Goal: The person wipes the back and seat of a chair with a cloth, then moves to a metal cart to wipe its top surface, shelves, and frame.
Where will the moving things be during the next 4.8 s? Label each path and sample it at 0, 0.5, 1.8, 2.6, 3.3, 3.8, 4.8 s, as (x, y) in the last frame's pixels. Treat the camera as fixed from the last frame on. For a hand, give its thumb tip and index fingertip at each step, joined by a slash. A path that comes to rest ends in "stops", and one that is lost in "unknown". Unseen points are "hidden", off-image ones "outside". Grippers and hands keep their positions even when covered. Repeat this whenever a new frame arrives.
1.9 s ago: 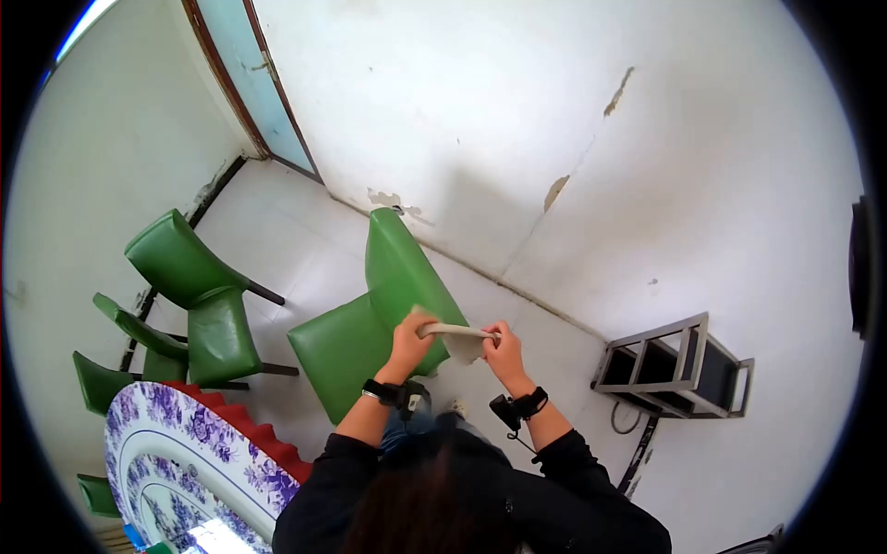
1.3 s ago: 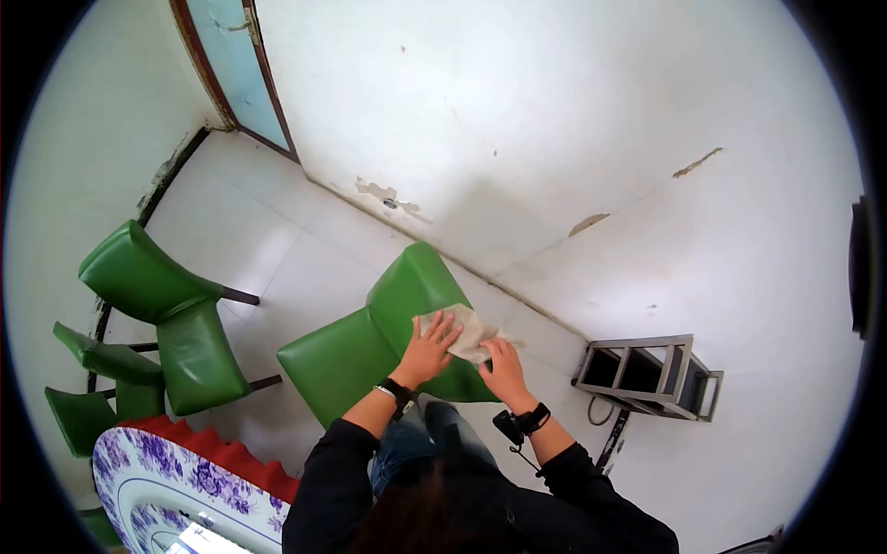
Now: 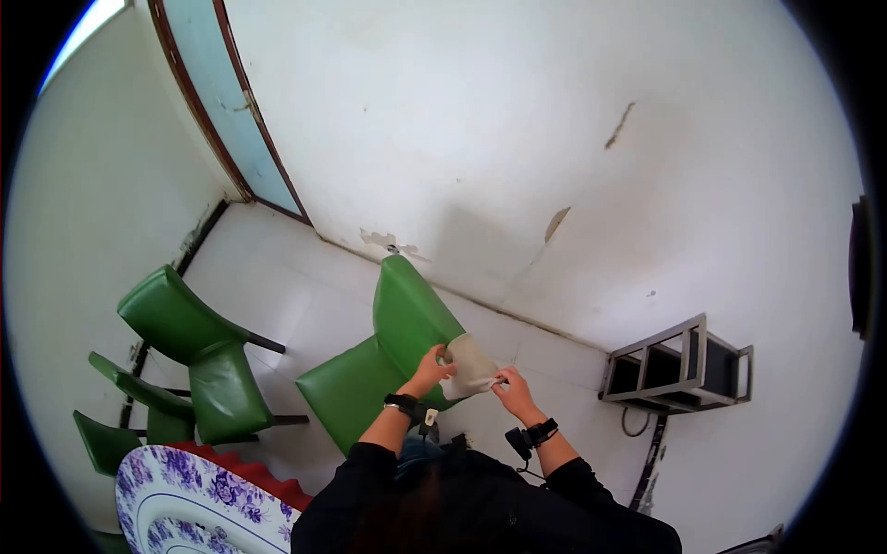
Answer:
beige cleaning cloth: (468, 366) (467, 379) (397, 279) (395, 273) (414, 302) (464, 366) (431, 318)
left hand: (454, 365)/(445, 347) (440, 382)/(438, 383) (379, 283)/(378, 279) (387, 296)/(386, 272) (419, 304)/(419, 288) (476, 378)/(479, 362) (436, 315)/(444, 301)
right hand: (492, 386)/(495, 379) (500, 391)/(501, 382) (433, 317)/(436, 291) (410, 264)/(416, 240) (427, 308)/(431, 282) (474, 384)/(479, 363) (440, 320)/(447, 313)

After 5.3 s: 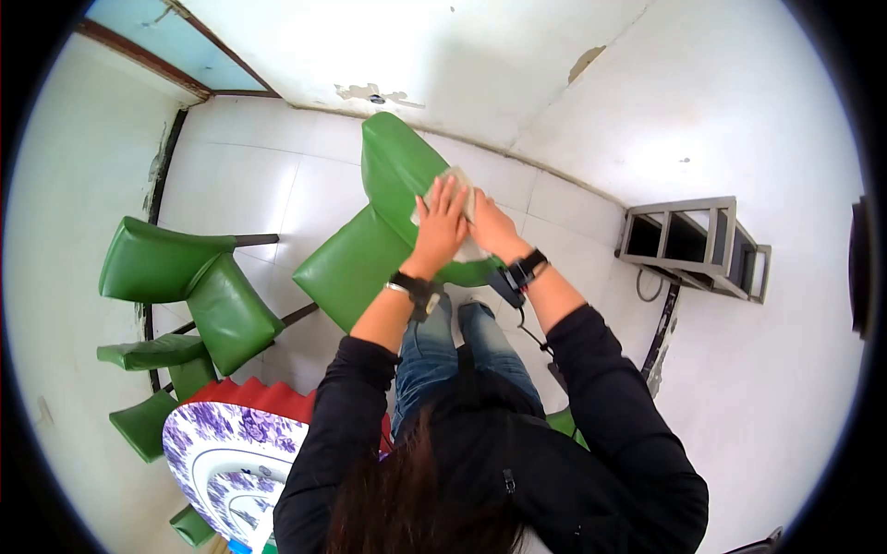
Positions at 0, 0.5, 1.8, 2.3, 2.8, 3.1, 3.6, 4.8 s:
beige cleaning cloth: (453, 208) (505, 269) (397, 159) (383, 139) (474, 245) (562, 305) (586, 331) (480, 245)
left hand: (460, 218)/(464, 187) (503, 319)/(496, 284) (410, 186)/(387, 174) (398, 132)/(370, 131) (492, 244)/(481, 230) (541, 309)/(547, 292) (587, 331)/(597, 328) (455, 236)/(476, 236)
right hand: (465, 219)/(475, 197) (514, 299)/(517, 266) (421, 163)/(414, 141) (400, 142)/(397, 135) (503, 275)/(503, 269) (539, 338)/(545, 327) (602, 332)/(601, 326) (519, 273)/(496, 270)

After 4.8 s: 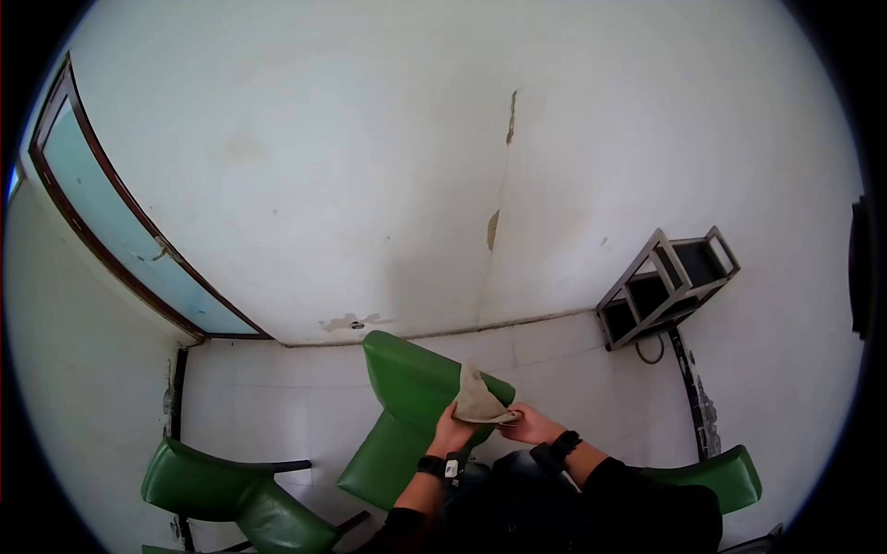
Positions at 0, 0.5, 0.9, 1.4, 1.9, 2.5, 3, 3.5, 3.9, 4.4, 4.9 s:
beige cleaning cloth: (477, 399) (449, 414) (442, 381) (395, 360) (448, 375) (458, 393) (427, 455) (466, 468) (512, 463) (502, 438) (481, 409)
left hand: (455, 400)/(471, 394) (414, 413)/(424, 408) (402, 378)/(413, 374) (368, 341)/(376, 339) (432, 363)/(431, 350) (484, 393)/(482, 378) (406, 464)/(420, 469) (444, 463)/(456, 456) (471, 470)/(475, 464) (455, 447)/(463, 440) (454, 408)/(465, 406)
right hand: (513, 403)/(497, 410) (508, 400)/(498, 411) (474, 364)/(460, 373) (408, 355)/(396, 375) (484, 357)/(472, 375) (494, 398)/(490, 391) (430, 453)/(424, 452) (493, 471)/(476, 459) (562, 439)/(551, 449) (546, 419)/(534, 426) (522, 392)/(511, 395)

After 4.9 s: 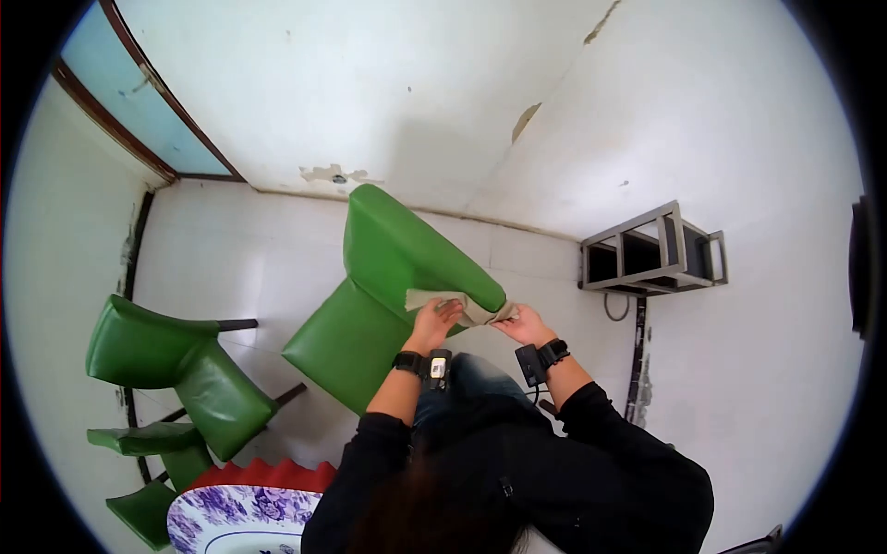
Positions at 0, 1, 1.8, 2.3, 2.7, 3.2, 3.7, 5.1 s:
beige cleaning cloth: (463, 306) (498, 312) (650, 333) (690, 301) (695, 287) (682, 273) (686, 265) (698, 262)
left hand: (435, 297)/(447, 298) (470, 311)/(480, 314) (650, 303)/(650, 308) (683, 269)/(683, 275) (694, 267)/(694, 272) (670, 255)/(667, 259) (681, 261)/(677, 253) (691, 268)/(695, 261)
right hand: (511, 302)/(497, 301) (524, 297)/(518, 293) (654, 358)/(650, 354) (698, 314)/(695, 311) (700, 313)/(696, 309) (697, 283)/(692, 281) (694, 277)/(690, 278) (695, 268)/(702, 265)

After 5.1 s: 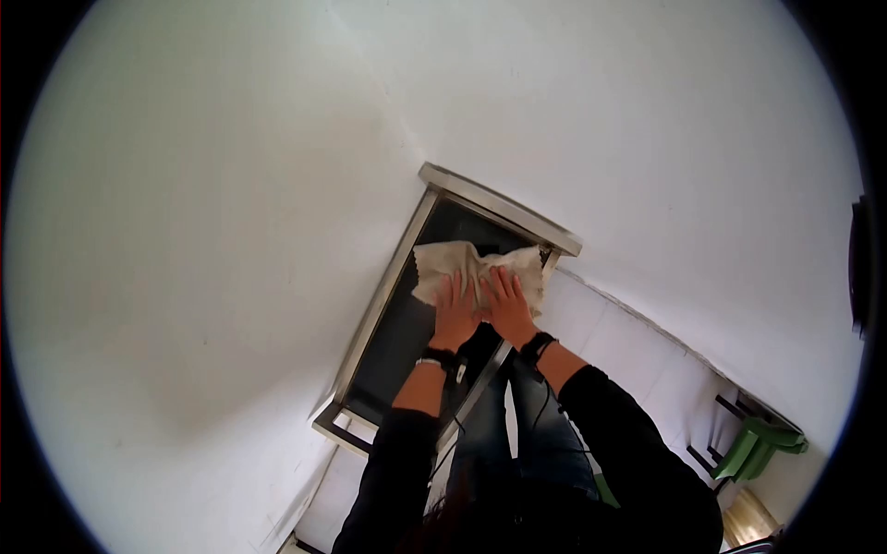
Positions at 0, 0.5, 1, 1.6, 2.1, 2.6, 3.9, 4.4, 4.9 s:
beige cleaning cloth: (478, 274) (470, 229) (481, 300) (476, 363) (475, 365) (467, 310) (468, 261) (461, 236) (466, 243)
left hand: (478, 312)/(471, 280) (478, 263)/(465, 228) (480, 343)/(473, 309) (471, 387)/(471, 371) (475, 372)/(468, 371) (430, 325)/(425, 325) (453, 281)/(457, 291) (449, 250)/(446, 254) (448, 259)/(452, 266)
right hand: (482, 312)/(486, 280) (480, 258)/(475, 229) (486, 334)/(482, 306) (490, 382)/(493, 382) (492, 360)/(489, 379) (489, 332)/(494, 330) (457, 275)/(472, 285) (457, 236)/(470, 248) (464, 247)/(464, 269)

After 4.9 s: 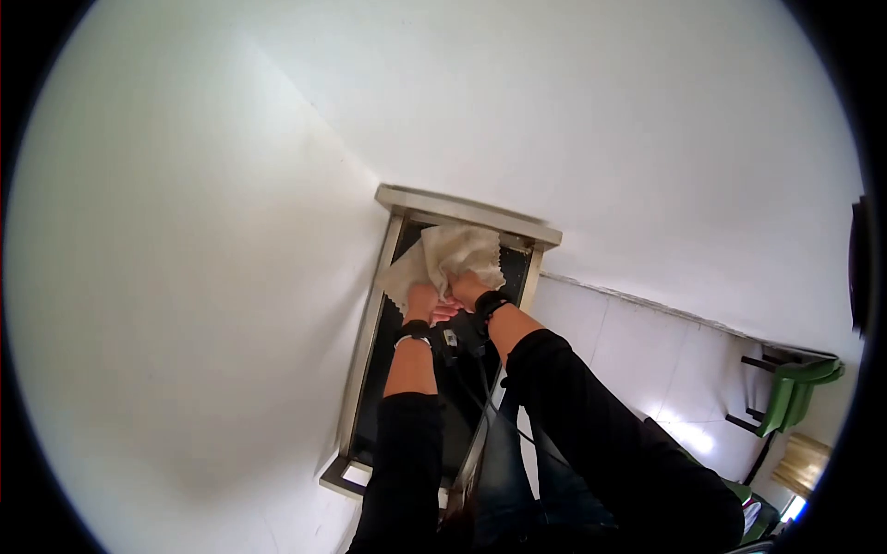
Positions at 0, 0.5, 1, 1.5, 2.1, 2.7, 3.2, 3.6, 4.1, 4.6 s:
beige cleaning cloth: (443, 263) (480, 347) (484, 374) (469, 365) (482, 361) (490, 337) (498, 299) (483, 378) (471, 461) (340, 501)
left hand: (429, 284)/(435, 291) (464, 366)/(468, 373) (485, 393)/(488, 412) (462, 376)/(461, 385) (488, 371)/(487, 394) (503, 338)/(496, 367) (500, 302)/(505, 333) (492, 387)/(505, 401) (476, 475)/(489, 480) (355, 510)/(372, 517)
right hand: (440, 266)/(447, 290) (480, 371)/(479, 370) (494, 389)/(513, 367) (491, 376)/(502, 374) (501, 373)/(512, 366) (508, 360)/(511, 364) (531, 290)/(533, 296) (505, 377)/(508, 375) (488, 454)/(493, 450) (356, 497)/(342, 488)

